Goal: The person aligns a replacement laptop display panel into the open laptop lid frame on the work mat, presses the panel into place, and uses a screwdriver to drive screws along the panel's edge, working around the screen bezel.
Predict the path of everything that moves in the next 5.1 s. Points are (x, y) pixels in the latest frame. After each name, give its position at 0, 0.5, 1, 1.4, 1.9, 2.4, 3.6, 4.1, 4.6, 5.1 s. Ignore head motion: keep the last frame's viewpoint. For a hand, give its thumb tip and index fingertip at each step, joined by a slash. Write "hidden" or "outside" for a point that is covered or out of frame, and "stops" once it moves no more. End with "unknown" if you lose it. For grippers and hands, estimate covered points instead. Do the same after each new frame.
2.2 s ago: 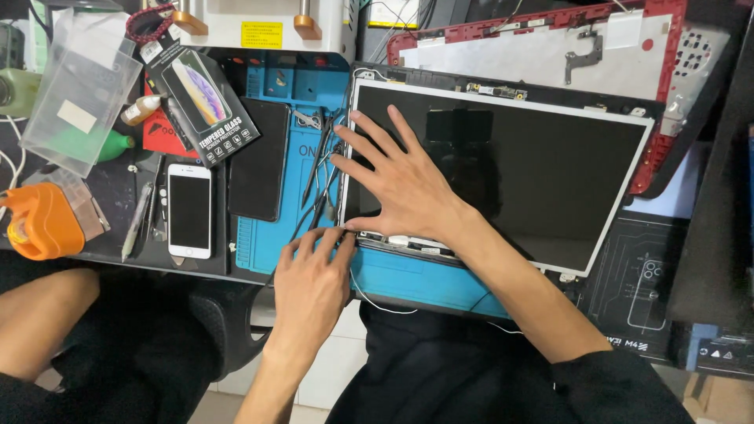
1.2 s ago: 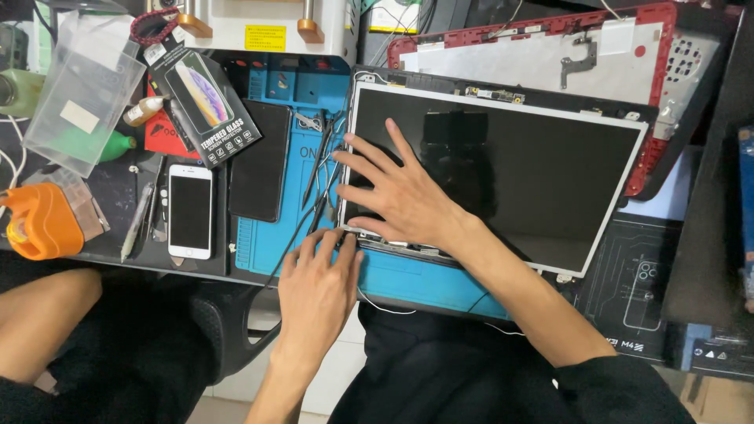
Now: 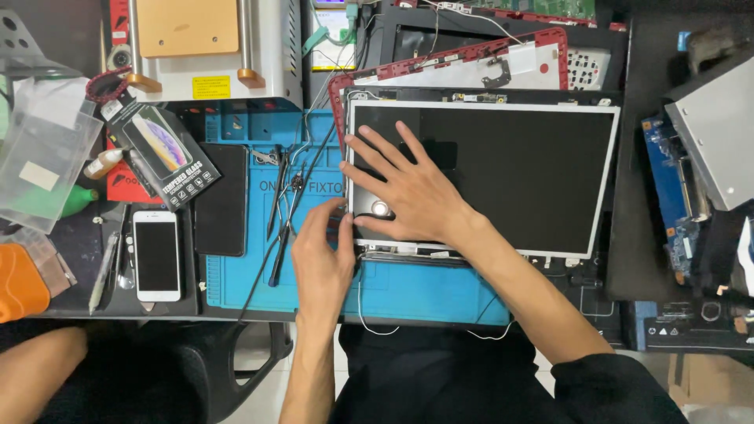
black-handled screwdriver: (285, 233) (282, 221) (276, 226) (277, 223) (260, 228) (270, 231) (268, 235) (268, 238) (308, 239) (309, 238)
left hand: (346, 217)/(340, 200) (288, 225)/(278, 219) (264, 220)/(261, 218) (271, 229)/(260, 232) (261, 240)/(255, 236) (267, 246)/(259, 242) (264, 250)/(257, 243) (260, 253)/(251, 247) (292, 254)/(287, 243) (296, 253)/(292, 243)
right hand: (354, 223)/(341, 163) (353, 223)/(339, 164) (354, 223)/(338, 165) (352, 222)/(333, 164) (351, 224)/(334, 165) (354, 221)/(339, 165) (364, 201)/(351, 169) (366, 199)/(353, 167) (369, 197)/(363, 185) (373, 188)/(370, 183)

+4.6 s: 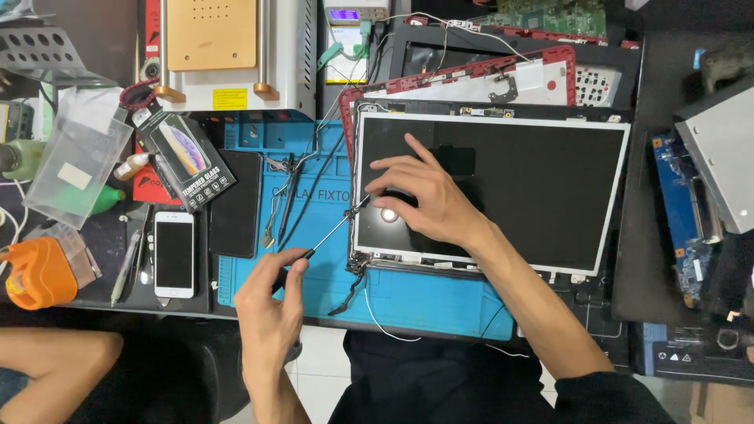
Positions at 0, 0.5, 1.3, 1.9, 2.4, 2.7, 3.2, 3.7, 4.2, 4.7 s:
black-handled screwdriver: (318, 246) (320, 245) (330, 240) (288, 181) (298, 122) (311, 113) (325, 102) hidden hidden hidden
left hand: (303, 260)/(298, 250) (306, 260)/(303, 250) (319, 253)/(314, 242) (272, 204)/(267, 186) (282, 137)/(290, 124) (287, 131)/(302, 118) (317, 137)/(321, 118) (346, 122)/(347, 104) (334, 110)/(342, 76) (344, 116)/(355, 88)
right hand: (378, 207)/(372, 195) (382, 198)/(379, 194) (391, 189)/(390, 184) (380, 189)/(377, 148) (372, 191)/(365, 143) stops

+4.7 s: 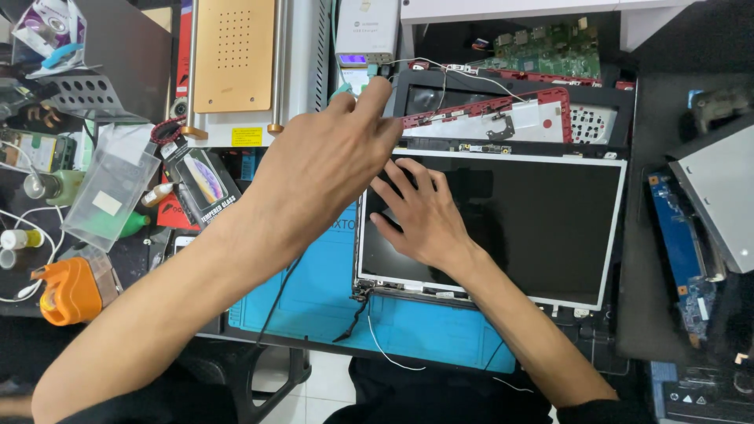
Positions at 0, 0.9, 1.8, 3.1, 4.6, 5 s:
black-handled screwdriver: hidden hidden hidden (305, 154) (328, 213) (341, 222)
left hand: (349, 155)/(359, 131) (334, 154)/(334, 131) (348, 155)/(350, 139) (296, 159)/(277, 158) (302, 223)/(300, 218) (319, 232)/(318, 227)
right hand: (375, 219)/(376, 179) (375, 220)/(371, 178) (375, 220)/(371, 177) (375, 222)/(370, 180) (395, 199)/(396, 193) (399, 194)/(397, 191)

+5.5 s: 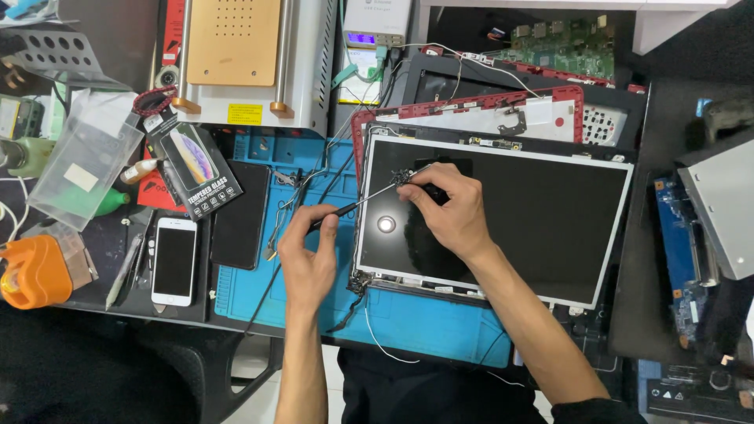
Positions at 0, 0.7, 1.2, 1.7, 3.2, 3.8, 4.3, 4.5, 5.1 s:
black-handled screwdriver: (357, 204) (357, 205) (355, 210) (352, 212) (350, 214) (349, 218) (328, 218) (328, 217) (329, 199)
left hand: (334, 215)/(333, 211) (334, 218)/(331, 213) (332, 224)/(329, 219) (324, 225)/(323, 222) (327, 228)/(326, 227) (328, 232)/(325, 227) (299, 231)/(298, 230) (300, 230)/(299, 229) (298, 215)/(299, 197)
right hand: (402, 190)/(407, 188) (398, 192)/(406, 189) (393, 202)/(405, 193) (393, 196)/(401, 173) (394, 197)/(385, 184) (394, 196)/(392, 188) (404, 181)/(407, 171) stops

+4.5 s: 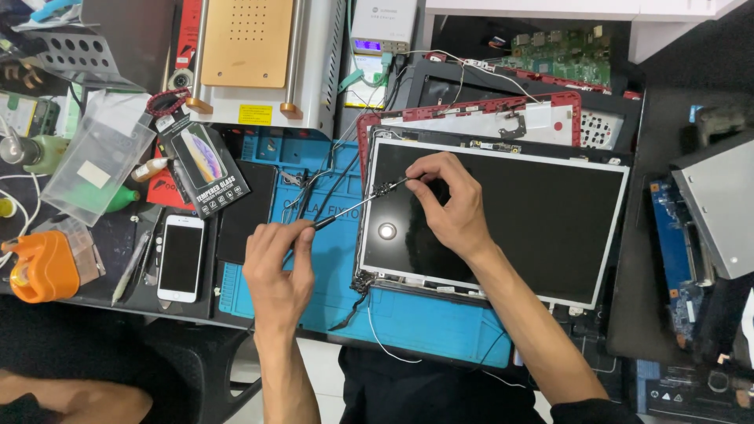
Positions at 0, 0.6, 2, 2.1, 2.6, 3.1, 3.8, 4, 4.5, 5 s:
black-handled screwdriver: (337, 216) (338, 196) (343, 191) (340, 190) (341, 189) (346, 189) (344, 132) (346, 130) (355, 128) hidden
left hand: (309, 228)/(308, 226) (309, 211)/(310, 193) (312, 204)/(315, 188) (310, 203)/(312, 187) (311, 201)/(314, 184) (317, 200)/(321, 183) (329, 135)/(325, 132) (334, 133)/(327, 132) (327, 137)/(340, 124) (363, 131)/(360, 114)

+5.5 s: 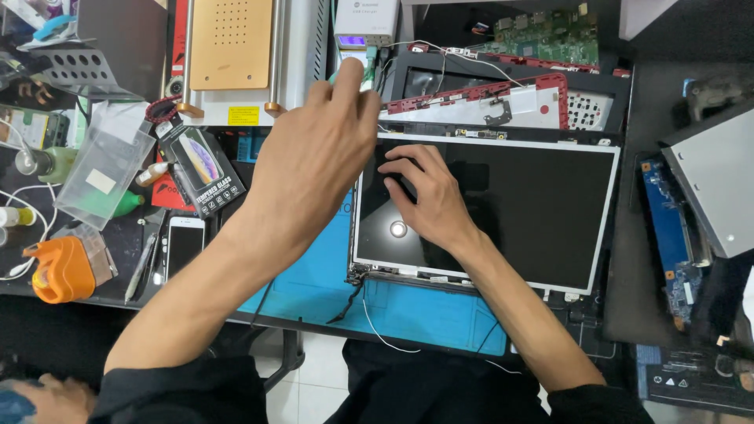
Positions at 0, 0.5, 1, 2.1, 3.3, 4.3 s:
left hand: (338, 139)/(351, 110) (335, 141)/(343, 113) (342, 140)/(351, 117) (324, 140)/(335, 116) (296, 153)/(296, 141) (291, 167)/(275, 171)
right hand: (390, 183)/(386, 171) (391, 183)/(386, 171) (391, 183)/(386, 172) (391, 313)/(377, 299) (339, 375)/(333, 357) (393, 169)/(375, 138)

